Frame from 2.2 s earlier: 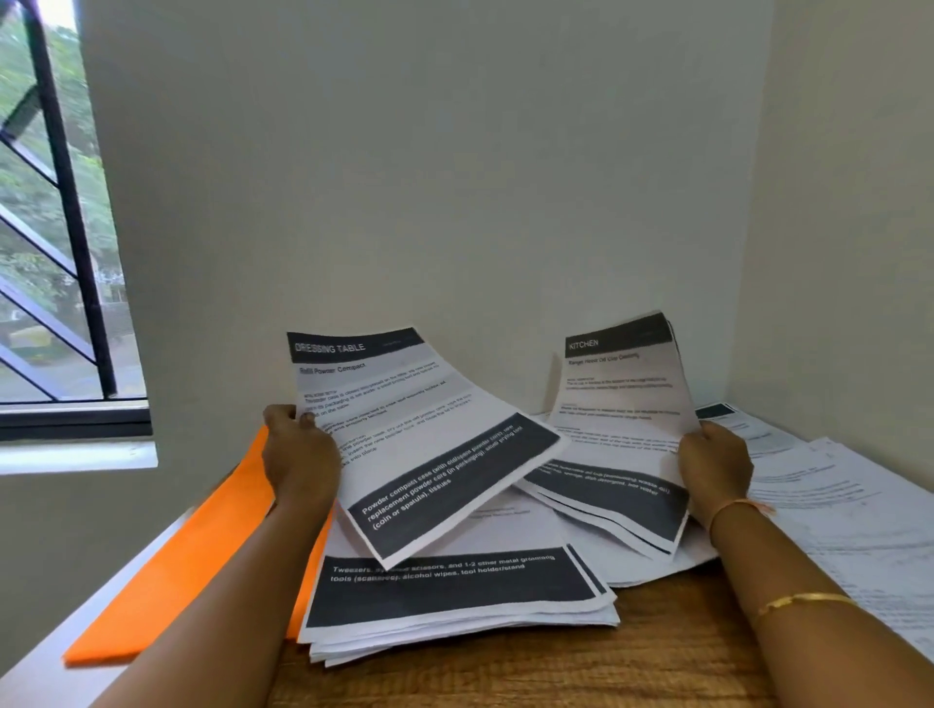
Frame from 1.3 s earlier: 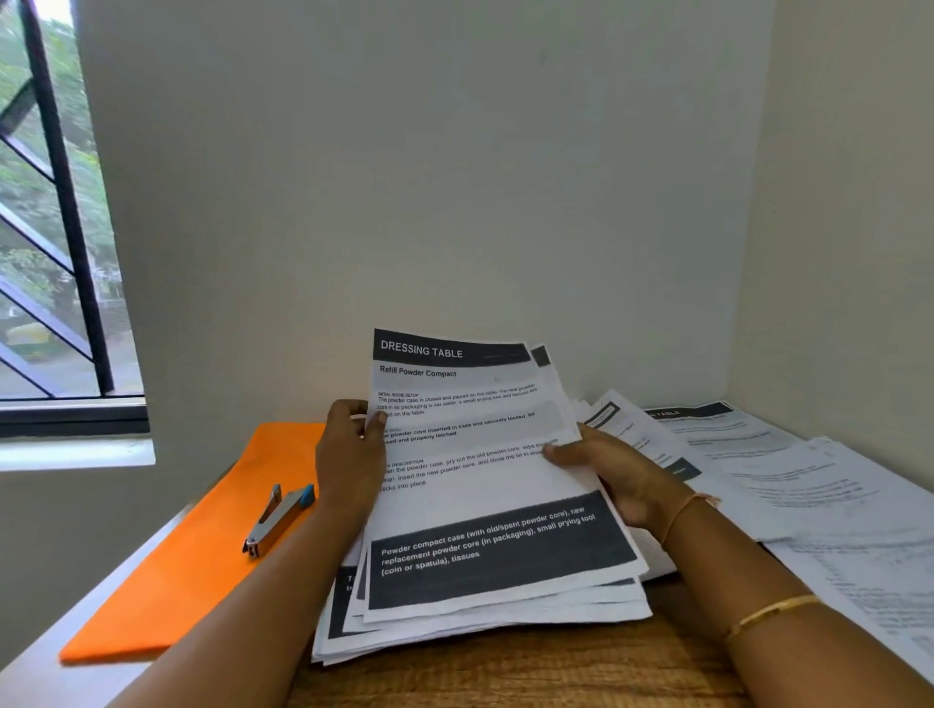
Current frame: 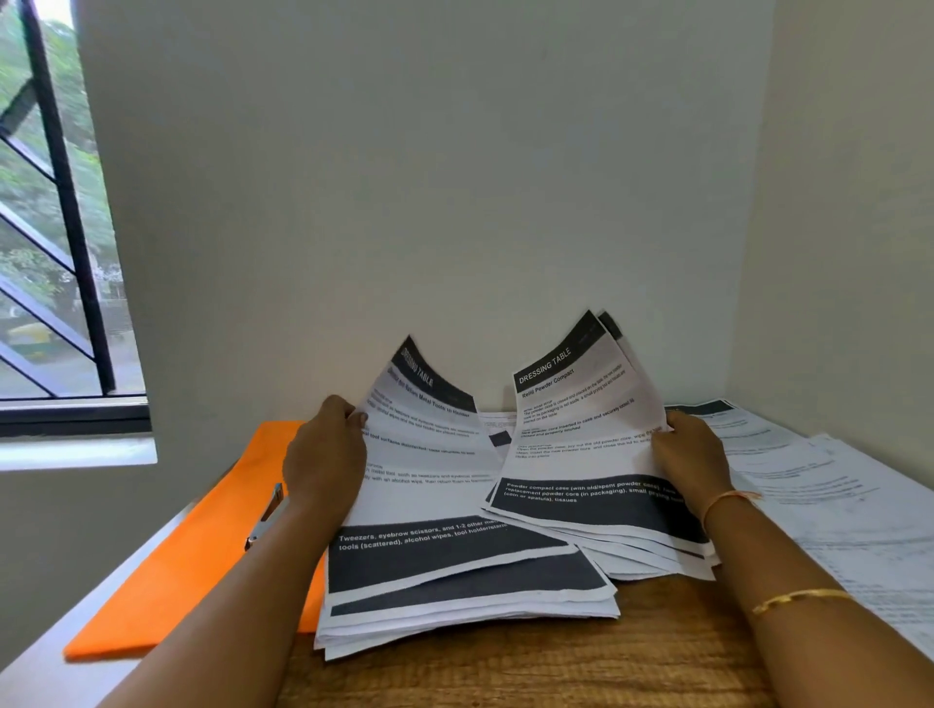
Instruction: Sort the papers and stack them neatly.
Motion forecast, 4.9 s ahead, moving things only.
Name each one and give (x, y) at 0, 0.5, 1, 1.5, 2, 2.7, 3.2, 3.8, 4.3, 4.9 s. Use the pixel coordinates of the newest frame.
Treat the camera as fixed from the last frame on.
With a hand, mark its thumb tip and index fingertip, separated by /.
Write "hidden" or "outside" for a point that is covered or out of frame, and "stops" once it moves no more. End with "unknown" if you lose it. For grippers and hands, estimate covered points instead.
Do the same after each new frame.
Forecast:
bundle of black-banded sheets: (598, 453) (605, 446) (617, 425) (583, 380) (506, 454) (599, 411) (594, 415) (596, 423) (630, 403) (618, 404)
Dressing Table powder compact sheet: (588, 438) (598, 429) (611, 410) (575, 351) hidden hidden hidden hidden hidden hidden
Dressing Table metal tools sheet: (426, 479) (386, 419) (383, 399) (478, 446) (486, 449) (592, 404) (587, 409) (592, 414) (625, 395) (613, 397)
Living Room instruction sheet: (482, 584) (482, 584) (482, 584) (482, 584) (467, 550) (454, 520) (423, 486) (379, 412) (378, 402) (385, 414)
left hand: (350, 405)/(347, 420) (294, 392)/(295, 396) (310, 417)/(316, 427) (370, 391)/(368, 396) (381, 390)/(380, 394) (412, 482)/(360, 441) (352, 431)/(341, 431) (295, 398)/(283, 402) (295, 392)/(281, 396) (304, 394)/(295, 401)
right hand: (663, 433)/(642, 426) (672, 436)/(652, 429) (684, 432)/(669, 421) (582, 437)/(574, 419) (570, 421)/(548, 420) (646, 425)/(646, 406) (651, 428)/(651, 409) (663, 422)/(660, 402) (697, 414)/(696, 394) (669, 415)/(669, 399)

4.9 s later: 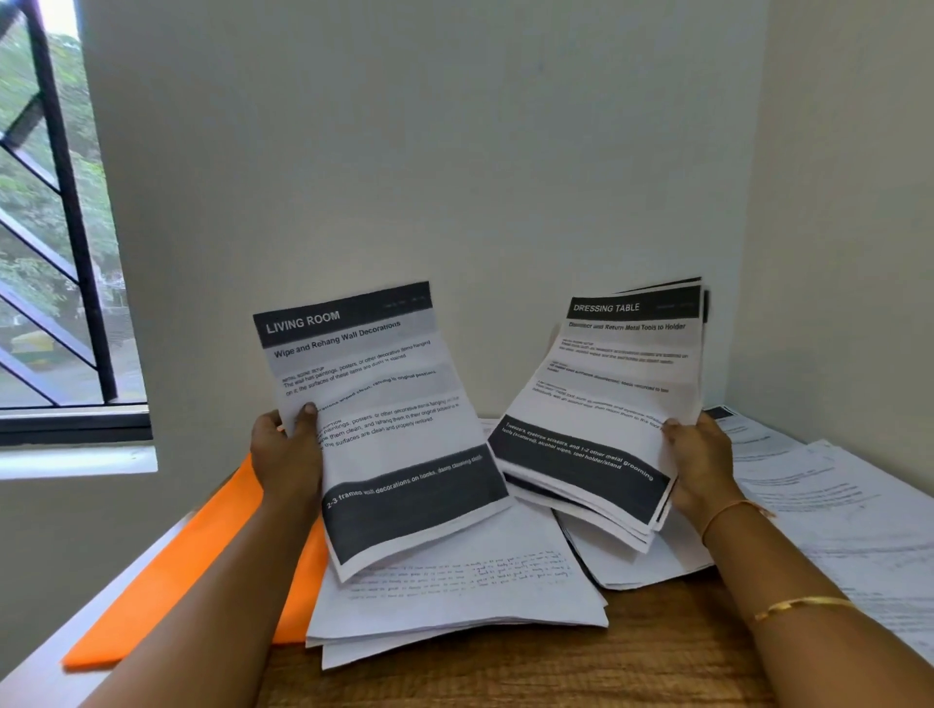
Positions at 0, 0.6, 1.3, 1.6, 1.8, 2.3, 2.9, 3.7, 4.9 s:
bundle of black-banded sheets: (616, 412) (569, 440) (496, 442) (523, 359) (500, 379) (474, 388) (456, 360) (567, 371) (594, 401)
Dressing Table metal tools sheet: (610, 404) (569, 403) hidden hidden hidden hidden hidden hidden hidden
Living Room instruction sheet: (382, 423) (440, 436) (496, 439) (523, 357) (500, 380) (472, 388) (455, 361) (562, 370) (588, 401)
small stack of Dressing Table sheets: (756, 438) (756, 438) (756, 438) (756, 438) (756, 438) (756, 438) (756, 438) (756, 438) (736, 430)
stack of annotated question papers: (854, 533) (854, 533) (854, 533) (854, 533) (854, 533) (854, 533) (854, 533) (854, 533) outside
sheets with narrow dark bands: (649, 562) (649, 562) (649, 562) (649, 562) (649, 562) (649, 562) (612, 485) (603, 504) (627, 518)
left hand: (304, 403)/(294, 409) (353, 410)/(346, 411) (411, 401)/(375, 372) (426, 398)/(407, 353) (439, 419)/(424, 386) (410, 429)/(400, 391) (415, 420)/(422, 399) (551, 424)/(552, 411) (577, 457)/(569, 430)
right hand: (667, 423)/(667, 406) (599, 442)/(590, 427) (567, 439)/(553, 418) (598, 377)/(591, 355) (576, 388)/(574, 372) (581, 401)/(574, 403) (654, 469)/(688, 441) (572, 478)/(578, 463) (678, 463)/(694, 442)

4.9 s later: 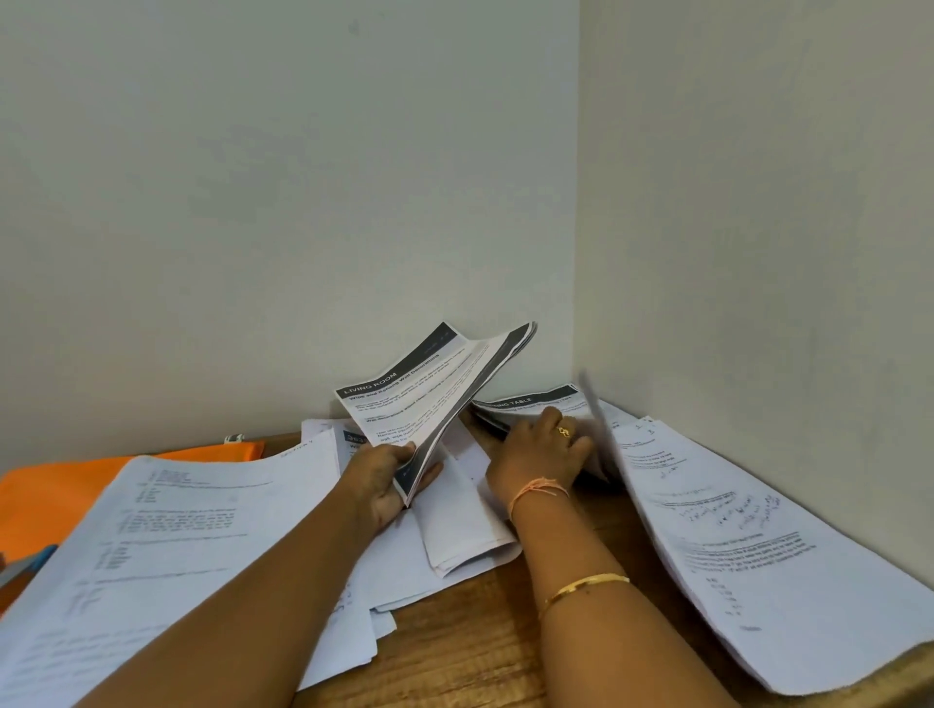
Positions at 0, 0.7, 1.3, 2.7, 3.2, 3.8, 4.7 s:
bundle of black-banded sheets: (430, 391) (428, 391) (418, 377) (355, 378) (336, 336) (256, 293) (269, 373)
Living Room instruction sheet: (430, 391) (428, 391) (418, 377) (354, 375) (330, 328) (253, 283) (268, 368)
small stack of Dressing Table sheets: (543, 410) (533, 417) (507, 419) (388, 506) (387, 454) hidden hidden
stack of annotated question papers: (737, 540) (718, 535) (617, 526) stops
sheets with narrow dark bands: (460, 511) (462, 505) (432, 508) (394, 547) (420, 522) (419, 490) (419, 490)
left hand: (413, 453)/(409, 425) (415, 451)/(408, 424) (381, 417)/(380, 412) (303, 427)/(294, 382) (276, 372)/(254, 335) (167, 354)/(118, 314) (192, 426)/(170, 394)
right hand: (509, 448)/(527, 424) (525, 459)/(532, 459) (436, 439)/(443, 428) (447, 410)/(476, 395) (449, 378)/(468, 343) (366, 368)/(376, 340) (362, 404)/(359, 384)

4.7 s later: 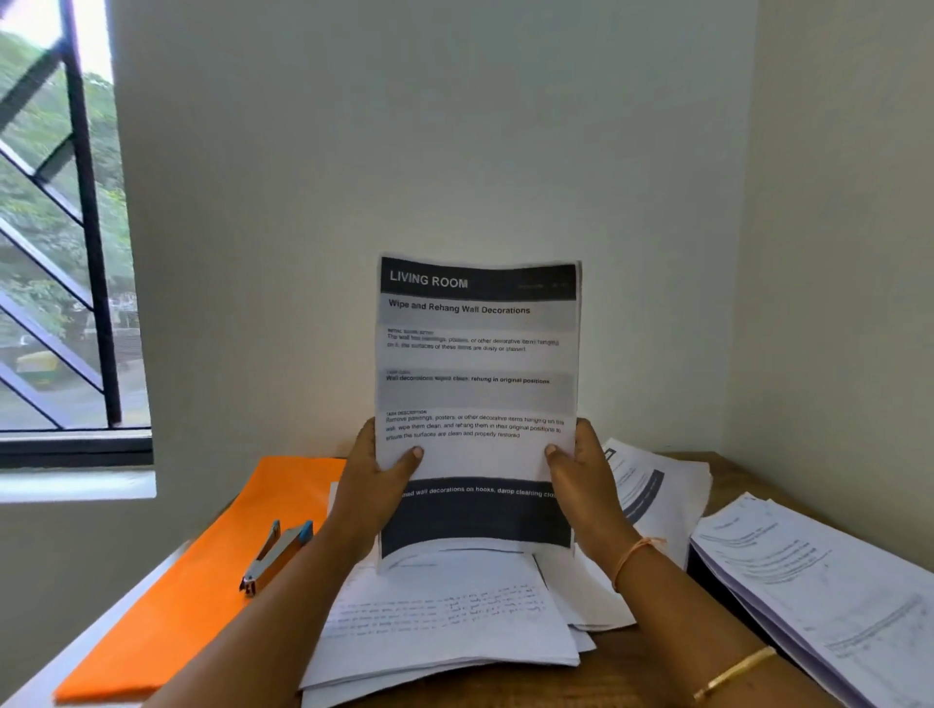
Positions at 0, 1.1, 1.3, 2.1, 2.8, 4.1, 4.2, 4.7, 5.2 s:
bundle of black-banded sheets: (476, 406) (488, 371) (495, 405) (510, 404) (569, 367) (824, 541) (814, 534) (763, 490) (759, 493)
Living Room instruction sheet: (476, 401) (488, 371) (495, 405) (510, 404) (569, 367) (824, 541) (814, 534) (763, 490) (759, 493)
stack of annotated question papers: (832, 591) (832, 591) (832, 591) (832, 591) outside outside outside outside outside
left hand: (420, 443)/(402, 416) (430, 463)/(424, 453) (431, 485)/(432, 481) (448, 502)/(446, 498) (503, 451)/(513, 454) (749, 575)/(743, 561) (745, 566)/(738, 556) (743, 532)/(748, 520) (707, 478)/(711, 499)
right hand: (549, 440)/(547, 422) (555, 456)/(546, 437) (550, 480)/(539, 457) (568, 482)/(556, 461) (719, 472)/(724, 487) (896, 500)/(894, 502) (891, 508)/(888, 509) (832, 519)/(824, 507) (805, 518)/(795, 504)

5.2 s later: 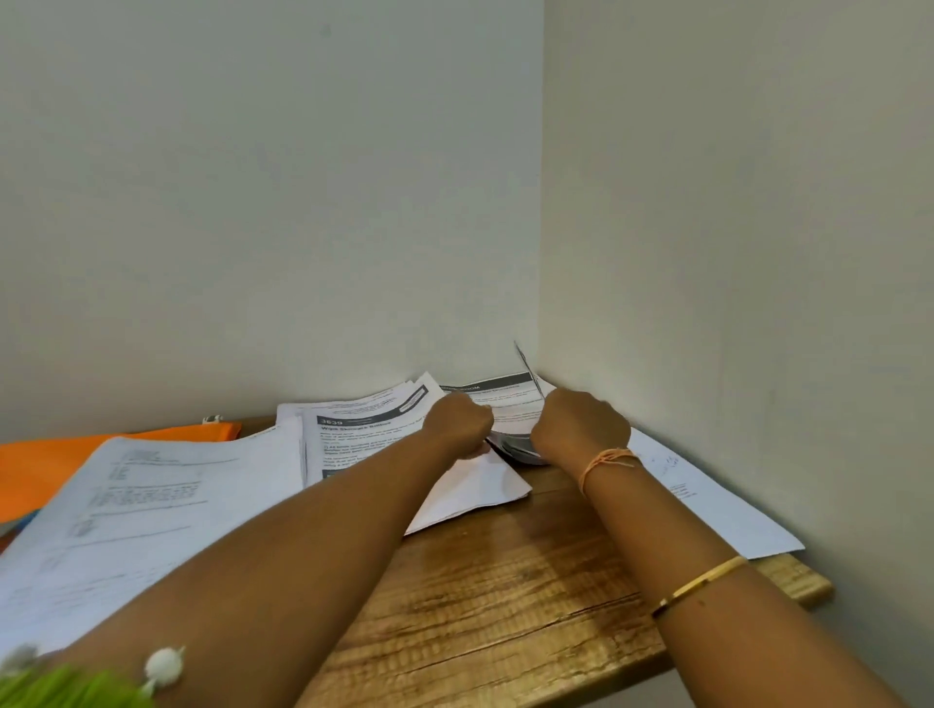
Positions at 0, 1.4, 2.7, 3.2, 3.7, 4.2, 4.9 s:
bundle of black-banded sheets: (504, 407) (387, 403) stops
Living Room instruction sheet: (504, 407) (387, 403) stops
stack of annotated question papers: (679, 489) (435, 487) stops
multiple-choice question sheet: (146, 511) (138, 537) (81, 475) (177, 438) (309, 399) stops
printed sheet with handwritten calculations: hidden hidden hidden (159, 594) (167, 536) (129, 487) (88, 480)
left hand: (486, 402)/(485, 420) (92, 491)/(62, 468) outside/(3, 419) (64, 434)/(76, 444) (91, 507)/(48, 469) (29, 467)/(30, 464) outside/(12, 446)
right hand: (550, 425)/(550, 414) (255, 512)/(287, 483) (252, 454)/(295, 418) (353, 446)/(330, 449) (436, 438)/(429, 442) (440, 440)/(433, 444) (432, 436)/(431, 442)

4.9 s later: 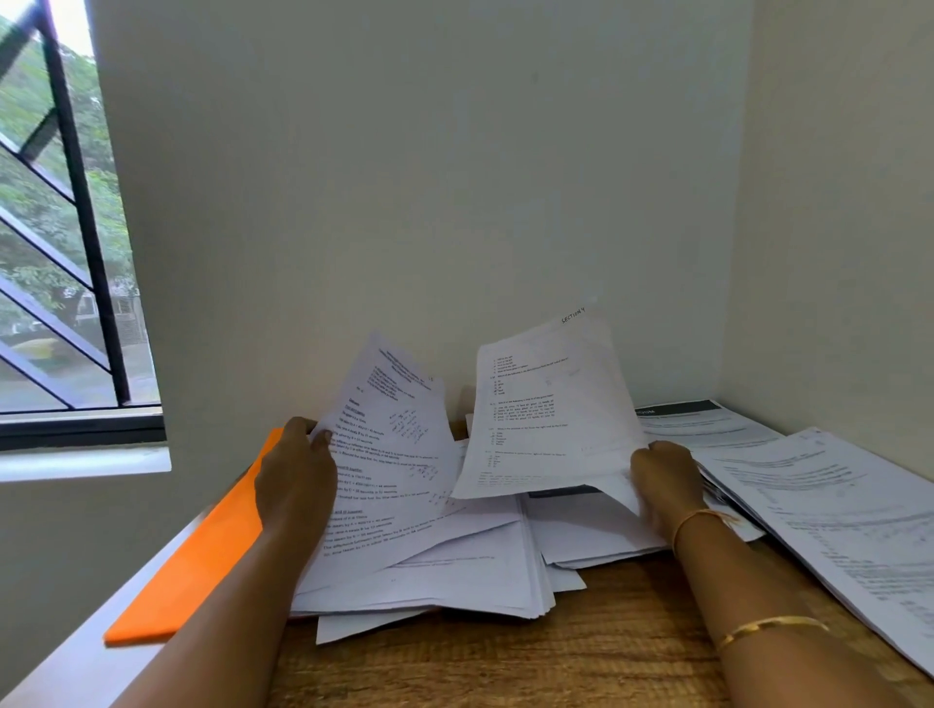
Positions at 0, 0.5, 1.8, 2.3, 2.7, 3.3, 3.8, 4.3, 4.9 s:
multiple-choice question sheet: (550, 409) (520, 393) (505, 522) (439, 597) hidden hidden hidden hidden hidden
printed sheet with handwritten calculations: (382, 467) (400, 456) (459, 427) (487, 467) (593, 388) (587, 391) (593, 407) (622, 396) (578, 382)
printed question sheet: (460, 569) (460, 569) (460, 569) (443, 540) (432, 521) (428, 506) (396, 446) (367, 396) (489, 469)
left hand: (316, 430)/(318, 433) (330, 424)/(329, 423) (380, 434)/(385, 407) (416, 443)/(404, 411) (388, 494)/(347, 454) (357, 464)/(348, 454) (306, 422)/(309, 408) (277, 435)/(274, 427) (391, 434)/(395, 434)
right hand: (644, 460)/(637, 466) (612, 457)/(605, 461) (562, 454)/(544, 449) (544, 461)/(536, 450) (607, 447)/(600, 437) (604, 451)/(601, 439) (630, 447)/(626, 430) (653, 445)/(648, 426) (567, 463)/(562, 456)

